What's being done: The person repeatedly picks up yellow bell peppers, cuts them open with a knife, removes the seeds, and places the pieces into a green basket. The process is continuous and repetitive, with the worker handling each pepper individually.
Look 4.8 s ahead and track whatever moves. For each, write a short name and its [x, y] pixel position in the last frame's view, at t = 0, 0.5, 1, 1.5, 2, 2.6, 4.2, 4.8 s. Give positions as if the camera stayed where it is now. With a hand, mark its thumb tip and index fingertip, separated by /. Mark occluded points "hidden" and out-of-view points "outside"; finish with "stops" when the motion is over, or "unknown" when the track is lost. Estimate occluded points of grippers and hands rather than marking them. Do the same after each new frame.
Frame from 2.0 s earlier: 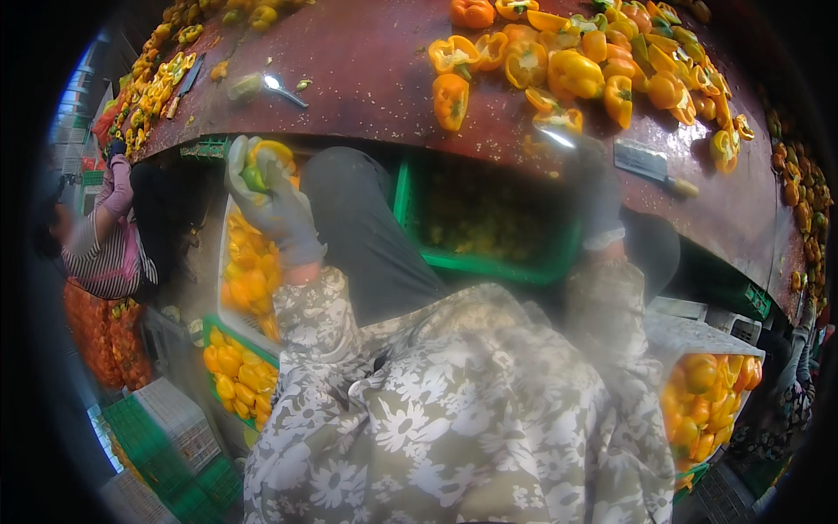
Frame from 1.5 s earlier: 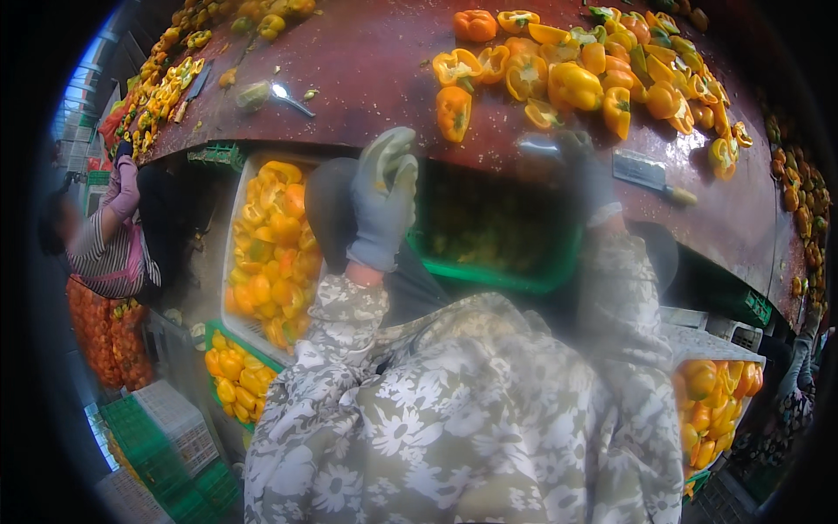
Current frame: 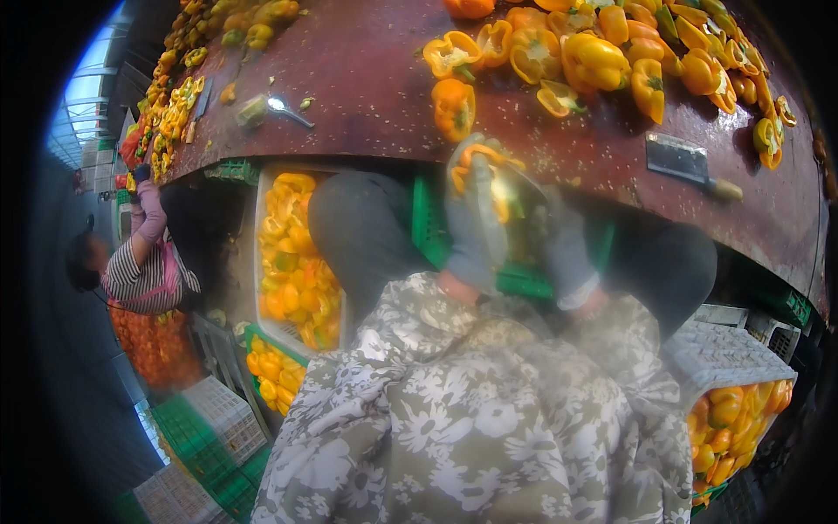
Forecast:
metal coring scoop: [508, 199] [545, 194] [574, 190] [543, 106] hidden hidden [487, 157] [510, 185]
yellow pepper half: [484, 173] [509, 179] [412, 122] hidden hidden hidden hidden hidden
small yellow pepper half: [559, 100] [559, 100] [559, 100] [540, 133] [521, 166] [523, 178] hidden hidden
orange pepper half: [453, 109] [453, 109] [453, 109] [453, 109] [453, 109] [453, 109] [489, 153] [495, 157]
left hand: [475, 160]/[481, 139] [493, 145]/[523, 149] [386, 151]/[363, 112] [301, 251]/[278, 244] [495, 148]/[523, 136] [510, 146]/[524, 131] [446, 131]/[500, 128] [500, 160]/[500, 120]
right hand: [535, 213]/[536, 196] [516, 241]/[505, 229] [580, 203]/[576, 198] [565, 118]/[570, 106] [571, 194]/[562, 185] [557, 208]/[559, 191] [518, 180]/[519, 136] [524, 213]/[519, 207]

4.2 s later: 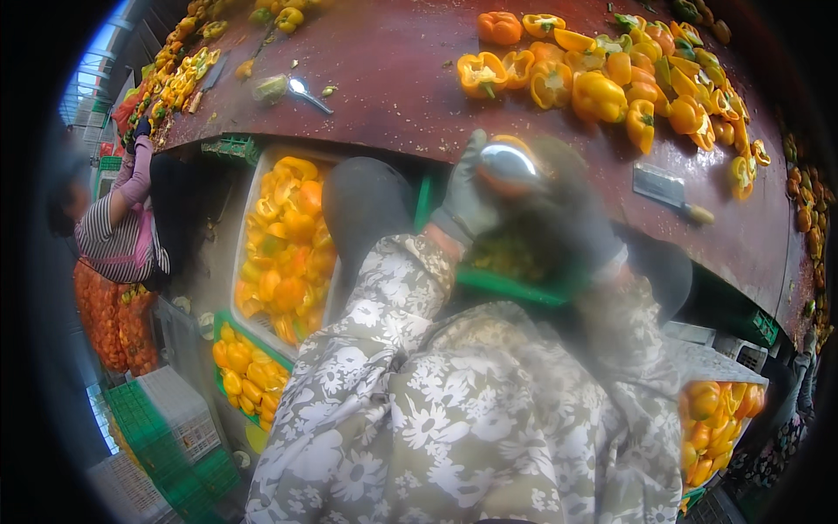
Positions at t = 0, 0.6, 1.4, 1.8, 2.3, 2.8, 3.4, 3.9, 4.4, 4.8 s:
metal coring scoop: [508, 161] [520, 192] [531, 224] [553, 165] [557, 211] [483, 72] [586, 147] [555, 183] [513, 204] [538, 190]
orange pepper half: [508, 160] [515, 163] [505, 167] [507, 160] [268, 162] hidden hidden hidden hidden hidden
wide yellow pepper half with stem: [482, 73] [482, 73] [482, 73] [482, 73] [482, 73] [491, 63] [512, 151] [504, 155] [519, 159] [548, 187]
left hand: [473, 134]/[519, 140] [519, 166]/[519, 134] [517, 145]/[505, 132] [492, 136]/[505, 128] [297, 144]/[250, 144] [260, 277]/[241, 278] [492, 144]/[512, 134] [500, 166]/[489, 136] [497, 152]/[512, 139] [552, 147]/[570, 158]
right hand: [531, 185]/[539, 147] [527, 219]/[521, 215] [541, 252]/[543, 234] [556, 210]/[561, 186] [568, 241]/[567, 226] [495, 96]/[498, 72] [558, 206]/[564, 190] [550, 213]/[554, 196] [508, 228]/[505, 208] [540, 246]/[539, 221]

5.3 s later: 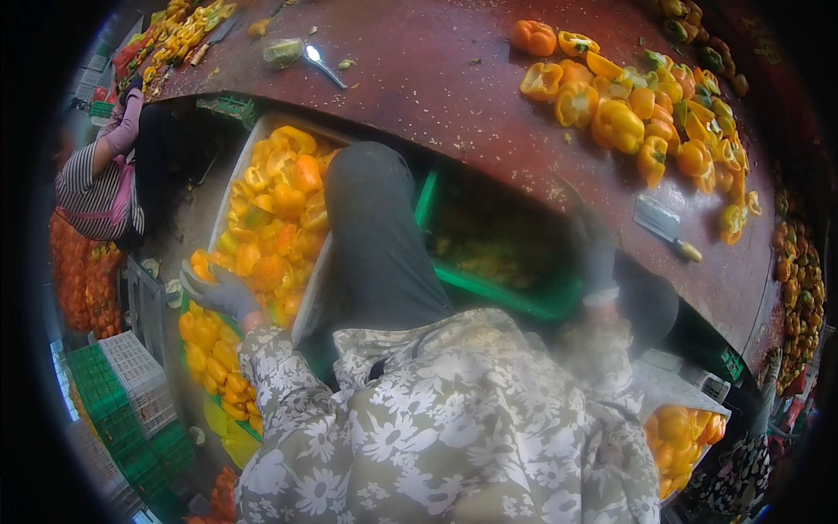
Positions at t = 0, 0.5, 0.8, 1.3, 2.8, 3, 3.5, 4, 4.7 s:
metal coring scoop: [566, 193] [577, 77] [575, 162] [525, 219] [520, 103] [561, 182] [600, 135] [625, 102] [582, 173]
round yellow pepper half: [576, 105] [561, 105] [529, 163] [531, 173] hidden hidden hidden hidden hidden
yellow-orange pepper half: [541, 81] [541, 81] [541, 81] [541, 81] [501, 146] [523, 160] [539, 188] [268, 208] hidden
large yellow pepper half: [617, 126] [617, 126] [617, 126] [617, 126] [617, 126] [617, 126] [617, 126] [608, 118] [528, 193]
left hand: [210, 263]/[185, 260] [273, 208]/[256, 183] [512, 145]/[530, 135] [538, 166]/[526, 141] [478, 126]/[499, 120] [501, 127]/[517, 124] [562, 133]/[573, 162] [275, 209]/[255, 193] [511, 163]/[536, 164]
right hand: [575, 227]/[576, 213] [565, 106]/[569, 92] [566, 198]/[558, 181] [526, 230]/[509, 241] [530, 146]/[530, 128] [559, 210]/[565, 191] [557, 251]/[565, 234] [617, 125]/[632, 110] [572, 210]/[588, 185]

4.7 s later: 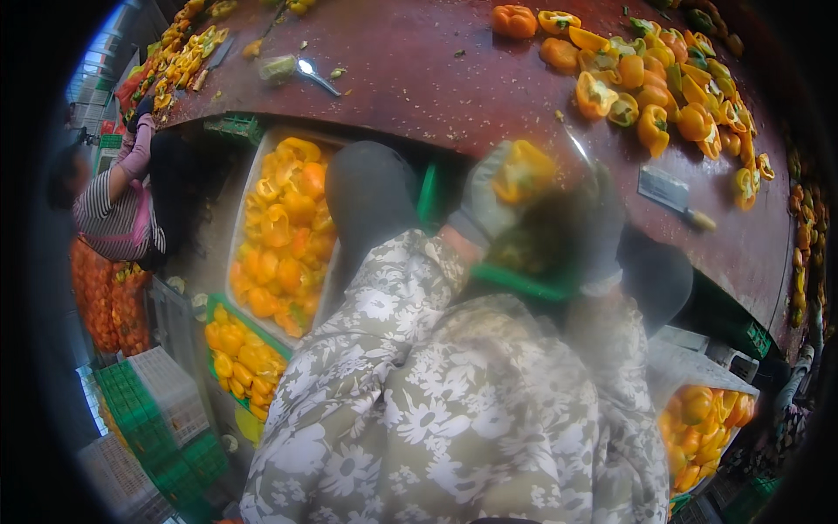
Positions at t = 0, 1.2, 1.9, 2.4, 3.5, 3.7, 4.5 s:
metal coring scoop: [577, 147] [541, 229] [593, 146] hidden [550, 211] [557, 225] [558, 195]
large yellow pepper half: [524, 173] [534, 138] hidden hidden hidden hidden hidden
orange-yellow pepper half: [594, 94] [594, 94] [594, 94] [560, 116] [546, 146] [548, 160] [522, 128]
left hand: [505, 145]/[530, 144] [519, 101]/[542, 118] [283, 206]/[260, 198] [487, 162]/[464, 98] [552, 142]/[555, 135] [542, 141]/[557, 149] [528, 143]/[517, 125]
right hand: [572, 185]/[586, 158] [557, 233]/[551, 229] [594, 168]/[600, 156] [575, 131]/[559, 137] [547, 192]/[532, 207] [554, 201]/[539, 217] [572, 210]/[581, 205]

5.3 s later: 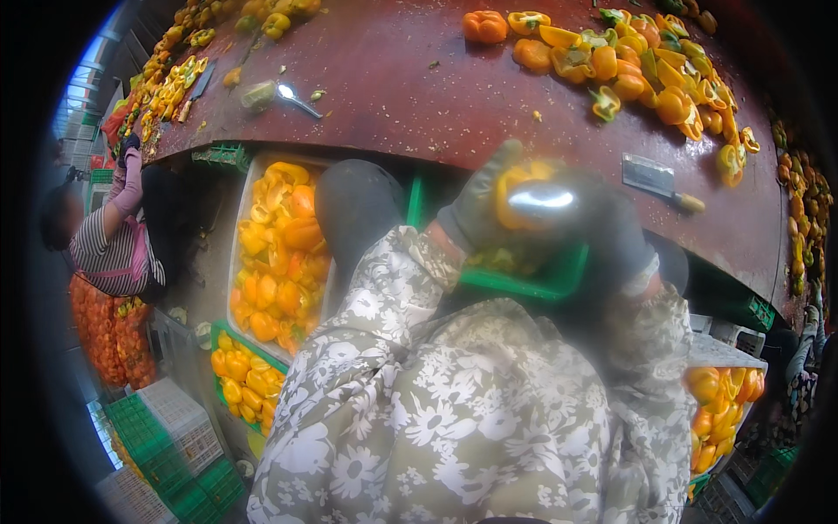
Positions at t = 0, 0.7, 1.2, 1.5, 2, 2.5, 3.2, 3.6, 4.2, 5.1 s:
metal coring scoop: [541, 200] [517, 206] [517, 212] [517, 217] [555, 209] [556, 196] [557, 175] [510, 60] [559, 144] hidden
long yellow pepper half: [528, 194] [492, 186] [491, 181] [495, 187] [543, 131] [537, 150] hidden hidden hidden hidden
smooth orange pepper half: [533, 55] [533, 55] [533, 55] [533, 55] [533, 55] [533, 55] [533, 55] [532, 103] [527, 178] [515, 196]
left hand: [506, 137]/[563, 166] [493, 180]/[488, 155] [481, 172]/[493, 164] [485, 161]/[512, 163] [540, 136]/[522, 111] [534, 166]/[507, 131] [341, 194]/[322, 173] [304, 169]/[293, 154] [503, 153]/[535, 146] [504, 158]/[534, 177]
right hand: [576, 190]/[564, 176] [508, 222]/[507, 210] [502, 226]/[496, 219] [520, 230]/[503, 230] [555, 237]/[554, 226] [547, 235]/[551, 224] [560, 201]/[558, 192] [530, 65]/[537, 55] [545, 190]/[552, 170] [521, 243]/[517, 228]

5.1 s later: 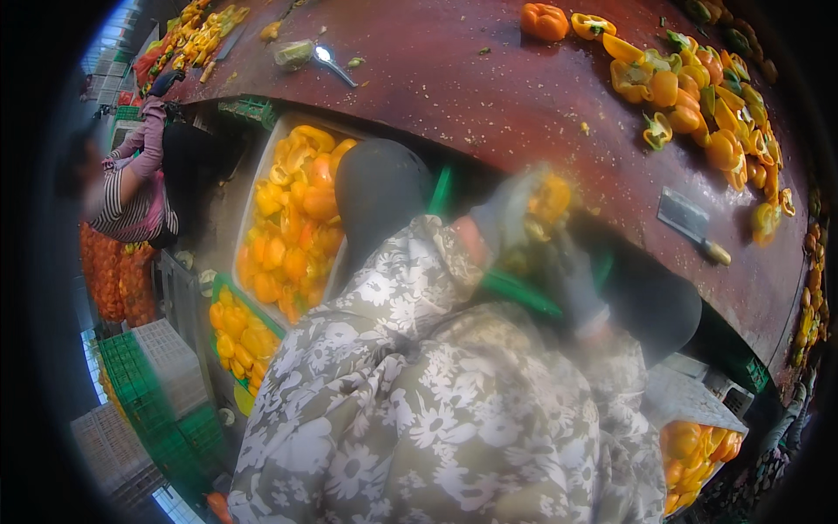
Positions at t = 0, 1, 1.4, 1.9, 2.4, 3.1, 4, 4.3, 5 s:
metal coring scoop: hidden [580, 25] [536, 90] hidden hidden [578, 222] [608, 105] [577, 175] [709, 203]
shallow yellow pepper half: [592, 25] [557, 82] [540, 108] [539, 166] [563, 180] [402, 99] hidden hidden hidden
yellow pepper half: [631, 80] [631, 80] [631, 80] [631, 80] [631, 80] [631, 80] [584, 110] [567, 131] [508, 105]
left hand: [545, 166]/[572, 191] [310, 120]/[307, 108] [501, 82]/[535, 75] [541, 140]/[549, 123] [560, 137]/[585, 148] [388, 101]/[349, 71] [500, 152]/[488, 107] [583, 132]/[571, 107] [511, 91]/[486, 66]
right hand: [544, 256]/[544, 240] [595, 34]/[598, 23] [557, 122]/[556, 91] [542, 216]/[551, 191] [545, 247]/[542, 216] [585, 237]/[578, 220] [586, 121]/[599, 123] [590, 152]/[571, 166] [710, 228]/[717, 220]

